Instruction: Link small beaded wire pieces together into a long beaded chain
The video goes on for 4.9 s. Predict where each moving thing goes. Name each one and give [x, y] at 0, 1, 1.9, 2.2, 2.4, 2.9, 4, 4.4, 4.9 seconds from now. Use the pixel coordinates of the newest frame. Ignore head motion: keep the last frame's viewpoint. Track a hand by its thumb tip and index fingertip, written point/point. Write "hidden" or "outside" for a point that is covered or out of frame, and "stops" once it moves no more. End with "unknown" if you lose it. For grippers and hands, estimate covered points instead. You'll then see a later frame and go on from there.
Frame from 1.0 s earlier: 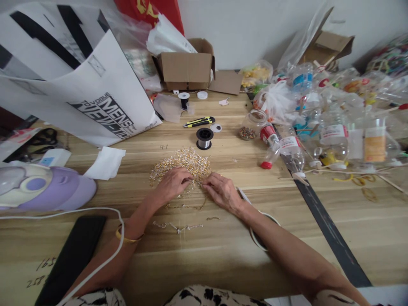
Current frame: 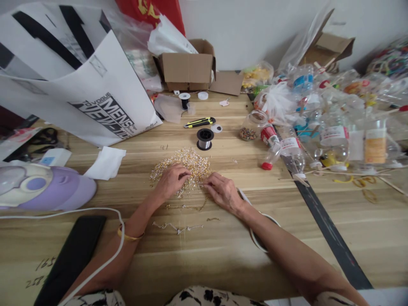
left hand: [189, 175]/[191, 177] [193, 182]/[196, 184] [195, 183]/[196, 186] [194, 182]/[195, 186] [197, 183]/[196, 186] [198, 184]/[197, 186] [201, 180]/[201, 180] stops

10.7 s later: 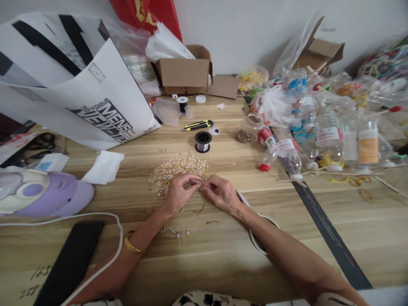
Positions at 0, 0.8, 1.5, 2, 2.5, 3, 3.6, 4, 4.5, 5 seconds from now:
thin gold beaded chain: [201, 209] [201, 209] [201, 209] [201, 209] [201, 209] [201, 209] [201, 209] [202, 208] [205, 199] [205, 199]
left hand: [200, 185]/[201, 181] [200, 185]/[202, 181] [201, 187]/[204, 183] [201, 187]/[206, 182] [199, 186]/[205, 185] [199, 186]/[204, 186] [199, 184]/[202, 184] [200, 185]/[203, 183] [208, 201]/[206, 204] [207, 203]/[207, 206]
right hand: [205, 189]/[205, 191] [205, 188]/[205, 191] [205, 187]/[205, 190] [205, 189]/[205, 191] [204, 190]/[204, 190] [203, 190]/[203, 187] [203, 189]/[202, 189] [205, 188]/[202, 189] [210, 179]/[209, 180] [211, 178]/[210, 179]

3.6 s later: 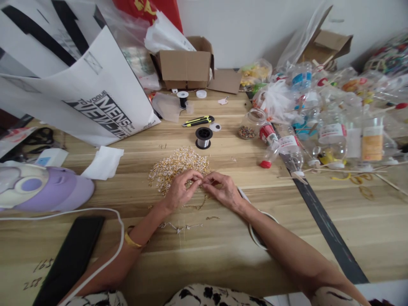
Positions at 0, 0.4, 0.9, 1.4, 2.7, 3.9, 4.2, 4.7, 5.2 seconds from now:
thin gold beaded chain: [201, 205] [202, 204] [205, 195] [205, 195] [202, 195] [203, 194] [205, 194] stops
left hand: [200, 181]/[203, 180] [200, 181]/[203, 179] [208, 198]/[207, 200] [207, 199]/[208, 202] [203, 193]/[201, 195] [204, 195]/[205, 197] [209, 196]/[206, 199] stops
right hand: [204, 185]/[203, 185] [205, 184]/[203, 185] [211, 176]/[210, 177] [211, 174]/[211, 176] [211, 175]/[210, 177] stops

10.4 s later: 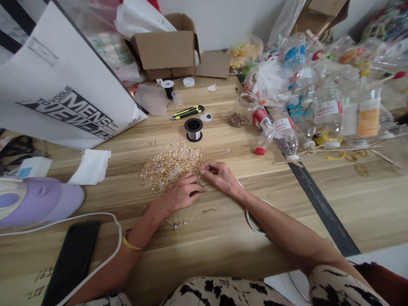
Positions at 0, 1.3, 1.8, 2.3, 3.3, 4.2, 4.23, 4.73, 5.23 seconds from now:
thin gold beaded chain: [201, 190] [197, 190] [197, 190] [198, 189] [195, 192] [192, 192] stops
left hand: [203, 192]/[205, 192] [197, 187]/[197, 189] [196, 187]/[193, 189] [196, 185]/[193, 186] [195, 182]/[192, 185] [191, 180]/[191, 183] [191, 180]/[191, 183] [192, 180]/[189, 180] [194, 182]/[190, 179]
right hand: [202, 171]/[202, 174] [201, 170]/[203, 174] [202, 170]/[203, 174] [201, 171]/[201, 174] [200, 173]/[200, 175] [201, 170]/[202, 173] [201, 170]/[202, 172] [202, 171]/[202, 173] [197, 179]/[196, 181]

